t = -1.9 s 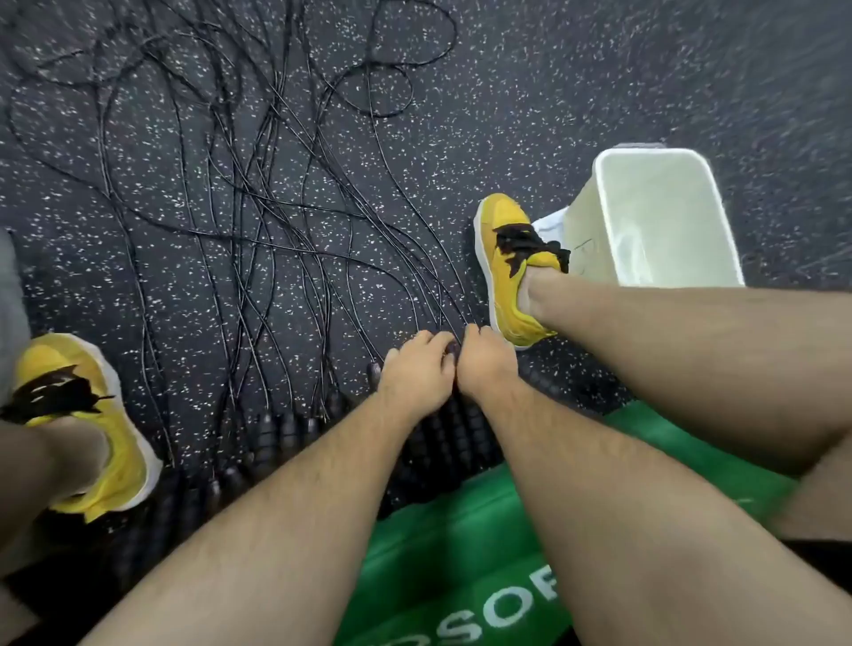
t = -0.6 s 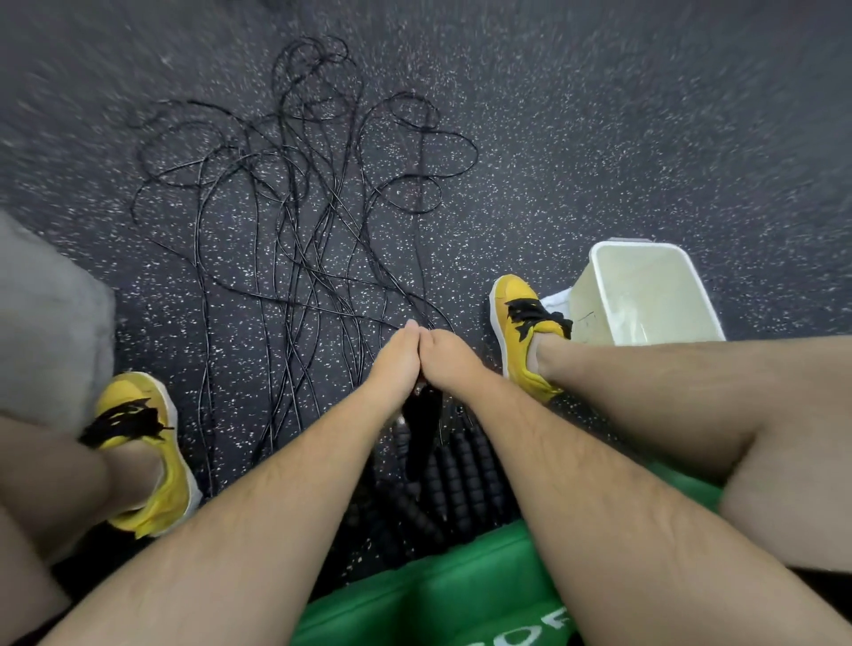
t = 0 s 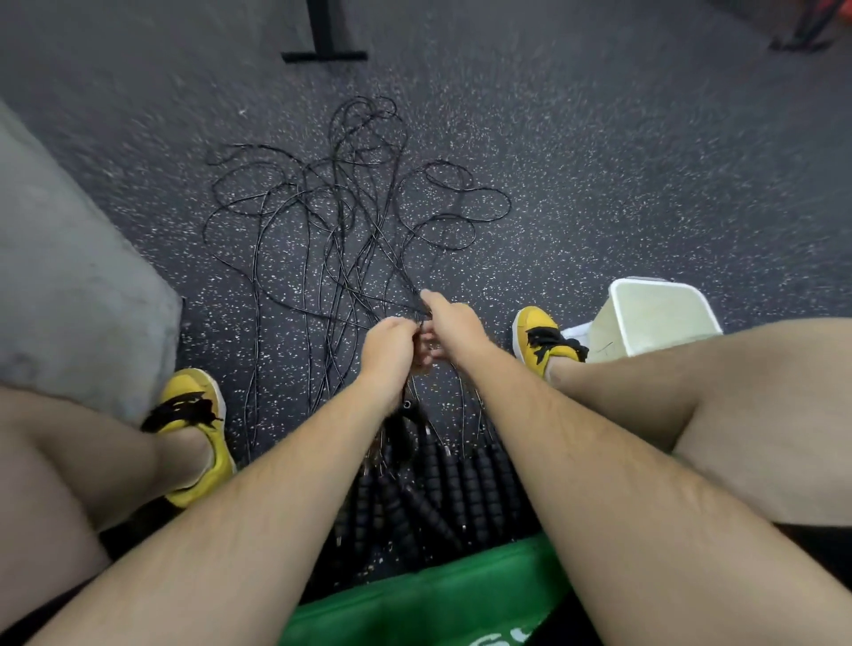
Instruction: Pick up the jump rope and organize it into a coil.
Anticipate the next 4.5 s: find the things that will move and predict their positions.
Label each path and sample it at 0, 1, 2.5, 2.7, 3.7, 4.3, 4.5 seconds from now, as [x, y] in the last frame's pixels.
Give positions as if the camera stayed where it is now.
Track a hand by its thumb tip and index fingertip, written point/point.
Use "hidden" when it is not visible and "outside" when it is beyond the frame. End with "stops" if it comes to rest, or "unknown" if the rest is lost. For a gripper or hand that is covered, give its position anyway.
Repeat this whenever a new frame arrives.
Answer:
black jump rope with foam handles: [415, 366] [414, 381] [400, 390] [390, 398] [347, 193] [336, 181] [321, 174]
left hand: [417, 331]/[427, 332] [389, 336]/[411, 350] [376, 313]/[395, 321] [381, 312]/[402, 320] outside [327, 103]/[343, 126] [310, 37]/[332, 62]
right hand: [424, 297]/[422, 325] [406, 321]/[401, 329] [392, 337]/[381, 346] [388, 392]/[384, 386] [315, 136]/[314, 144] [333, 35]/[322, 68] [333, 136]/[322, 128]

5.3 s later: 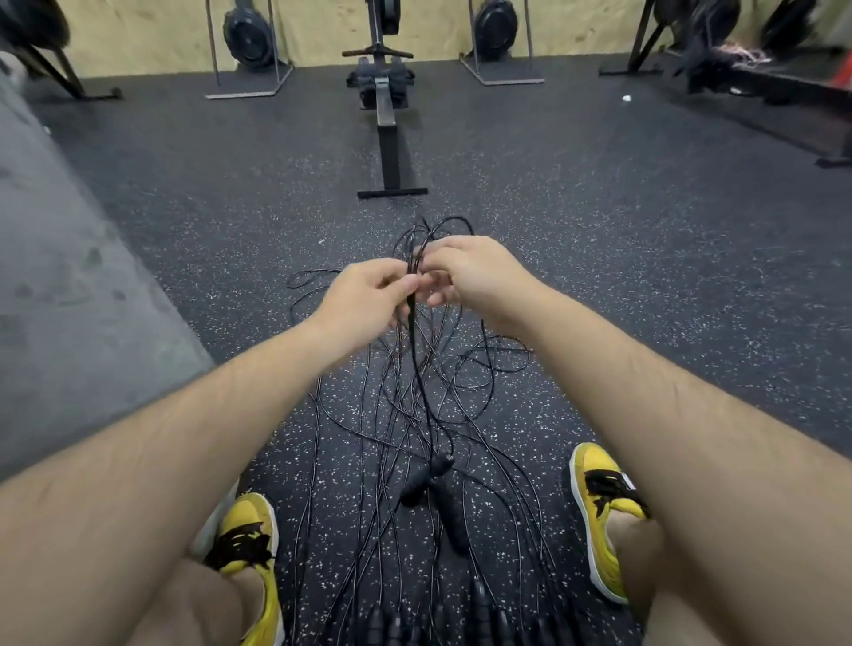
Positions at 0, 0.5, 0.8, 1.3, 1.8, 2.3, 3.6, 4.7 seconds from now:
black jump rope with foam handles: [418, 360] [398, 349] [387, 330] [424, 363] [410, 360] [419, 380] [415, 341] [408, 294]
left hand: [412, 281]/[417, 296] [391, 276]/[408, 291] [395, 258]/[403, 272] [418, 299]/[430, 303] [418, 260]/[420, 276] [417, 316]/[426, 323] [414, 262]/[419, 280] [367, 325]/[359, 286]
right hand: [426, 266]/[419, 273] [394, 257]/[407, 274] [411, 276]/[403, 260] [418, 247]/[426, 270] [406, 319]/[417, 323] [406, 276]/[415, 293] [392, 351]/[392, 319] [417, 339]/[447, 270]

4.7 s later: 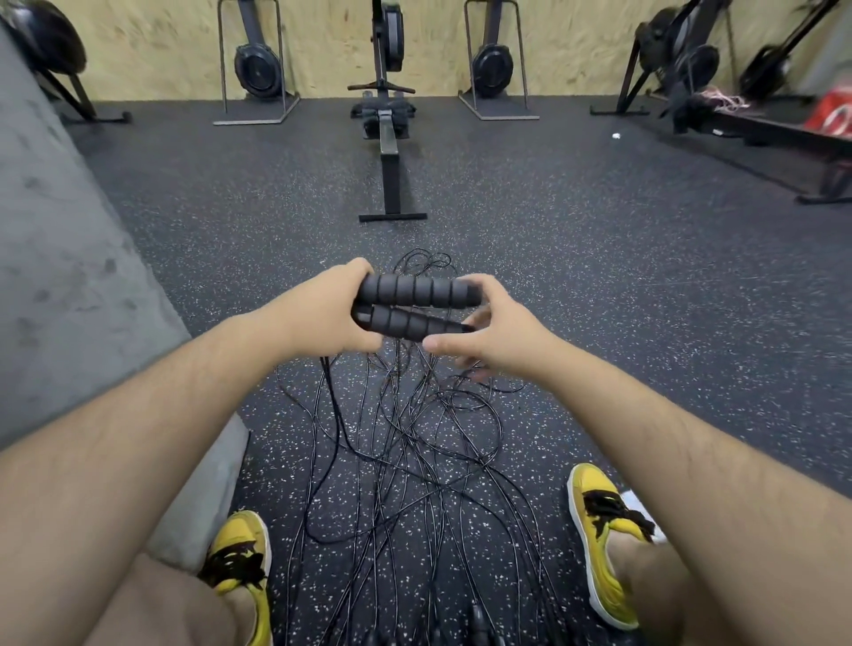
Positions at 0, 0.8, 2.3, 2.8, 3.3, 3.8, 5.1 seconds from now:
black jump rope with foam handles: [415, 306] [418, 320] [371, 294] [383, 299] [394, 306] [393, 306] [398, 328]
left hand: [375, 335]/[368, 298] [398, 354]/[400, 304] [365, 342]/[342, 281] [359, 323]/[342, 282] [384, 350]/[375, 268] [396, 336]/[374, 283] [399, 364]/[385, 310]
right hand: [425, 348]/[453, 285] [440, 340]/[451, 310] [404, 323]/[405, 347] [403, 302]/[443, 328] [415, 309]/[440, 299] [436, 290]/[449, 294] [430, 304]/[437, 305]

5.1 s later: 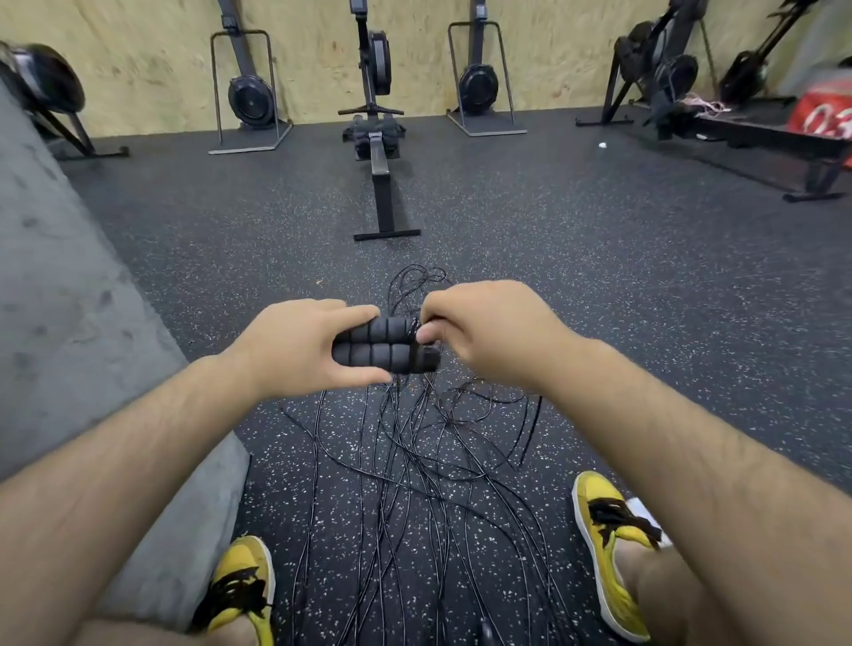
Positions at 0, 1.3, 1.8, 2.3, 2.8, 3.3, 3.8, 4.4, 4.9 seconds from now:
black jump rope with foam handles: [387, 344] [386, 334] [416, 334] [383, 335] [418, 319] [405, 362] [413, 325] [442, 369] [395, 330]
left hand: [389, 379]/[375, 326] [395, 367]/[371, 321] [421, 383]/[417, 317] [389, 371]/[370, 322] [409, 371]/[410, 303] [386, 386]/[389, 343] [387, 361]/[381, 323] [415, 402]/[423, 348] [371, 372]/[356, 314]
right hand: [417, 319]/[424, 320] [420, 339]/[435, 348] [442, 353]/[425, 362] [407, 339]/[424, 354] [434, 349]/[420, 364] [410, 321]/[421, 327] [394, 382]/[395, 394] [440, 302]/[449, 316] [390, 396]/[400, 409]

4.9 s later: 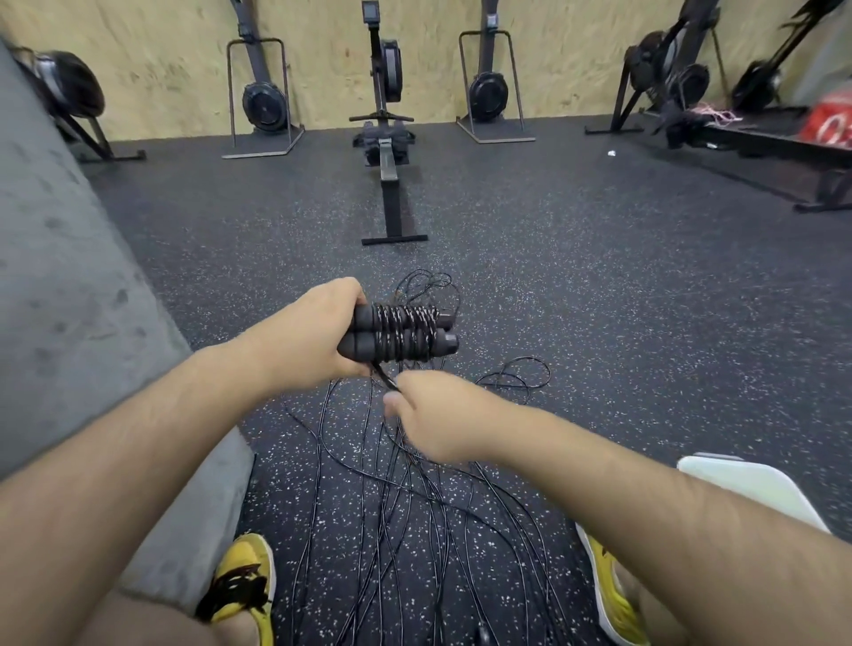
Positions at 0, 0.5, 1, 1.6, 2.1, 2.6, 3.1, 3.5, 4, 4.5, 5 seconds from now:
black jump rope with foam handles: [397, 333] [434, 380] [422, 290] [370, 249] [377, 269] [393, 274] [383, 264] [381, 257] [386, 259] [378, 255] [377, 269]
left hand: [373, 374]/[360, 317] [412, 406]/[403, 357] [424, 341]/[388, 294] [375, 262]/[397, 229] [358, 284]/[393, 246] [382, 306]/[404, 253] [381, 287]/[387, 236] [376, 276]/[386, 224] [377, 280]/[393, 227] [375, 275]/[388, 222] [384, 278]/[392, 234]
right hand: [390, 396]/[400, 410] [405, 336]/[416, 333] [428, 337]/[417, 351] [372, 341]/[374, 299] [392, 334]/[393, 270] [423, 297]/[408, 283] [397, 311]/[397, 235] [448, 270]/[429, 242] [420, 291]/[408, 276] [424, 286]/[420, 265] [415, 289]/[412, 285]

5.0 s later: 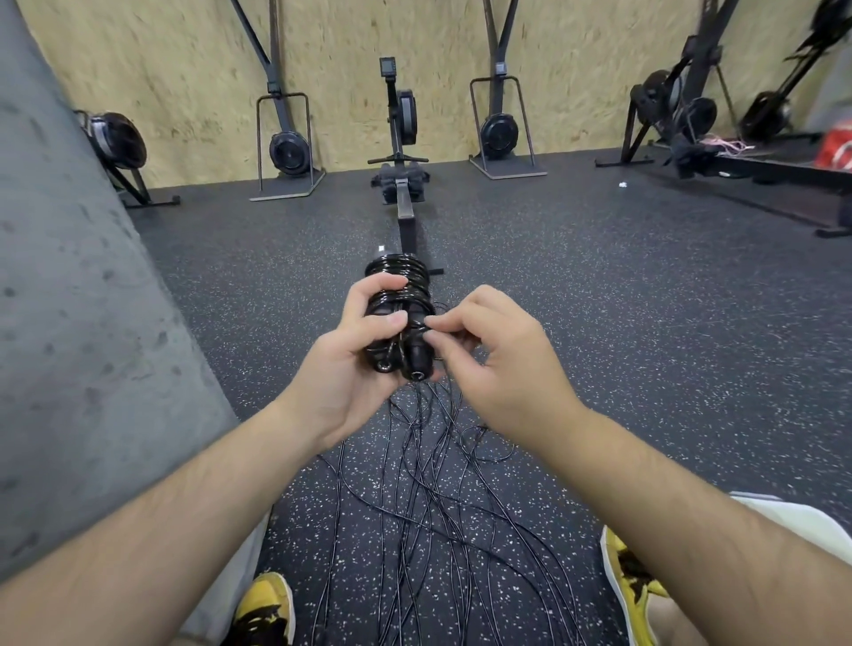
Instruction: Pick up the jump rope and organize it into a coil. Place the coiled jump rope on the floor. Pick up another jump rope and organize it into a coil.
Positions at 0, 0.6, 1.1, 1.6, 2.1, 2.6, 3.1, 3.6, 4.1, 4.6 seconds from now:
black jump rope with foam handles: [399, 313] [377, 326] [369, 328] [337, 355] [306, 447] [309, 523] [311, 533] stops
black jump rope with foam handles: hidden hidden hidden hidden [313, 531] [313, 531] [323, 551] [330, 527] [356, 554] [388, 489]
left hand: [407, 324]/[414, 283] [383, 332]/[389, 294] [365, 318]/[376, 299] [359, 419]/[315, 334] [312, 483]/[289, 448] [318, 552]/[310, 545] [332, 610]/[319, 605] [347, 588]/[353, 598] [373, 555]/[376, 585] [395, 377]/[401, 404]
right hand: [436, 333]/[433, 329] [391, 345]/[402, 362] [380, 359]/[368, 361] [333, 380]/[345, 349] [310, 467]/[304, 460] [313, 542]/[308, 530] [351, 602]/[345, 594] [340, 526]/[337, 541] [363, 496]/[358, 513] [385, 319]/[374, 341]

